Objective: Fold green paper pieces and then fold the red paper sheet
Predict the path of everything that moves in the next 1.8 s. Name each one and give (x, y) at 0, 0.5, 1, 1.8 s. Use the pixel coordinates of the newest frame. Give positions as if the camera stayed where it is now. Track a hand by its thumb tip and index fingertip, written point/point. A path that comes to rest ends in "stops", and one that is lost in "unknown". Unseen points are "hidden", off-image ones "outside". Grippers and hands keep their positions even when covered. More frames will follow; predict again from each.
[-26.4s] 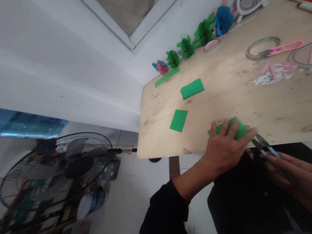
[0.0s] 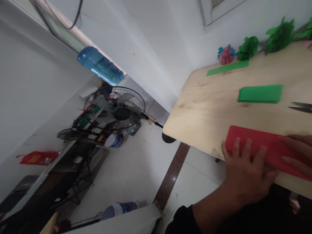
left hand: (280, 176)/(265, 146) (251, 150)/(236, 131) (244, 147)/(231, 128) (240, 141)/(232, 128)

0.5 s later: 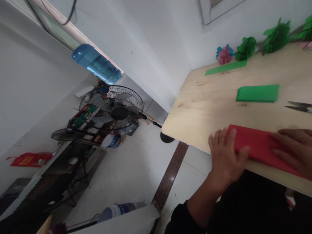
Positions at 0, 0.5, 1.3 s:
left hand: (249, 149)/(235, 130) (243, 146)/(230, 127) (239, 140)/(231, 127)

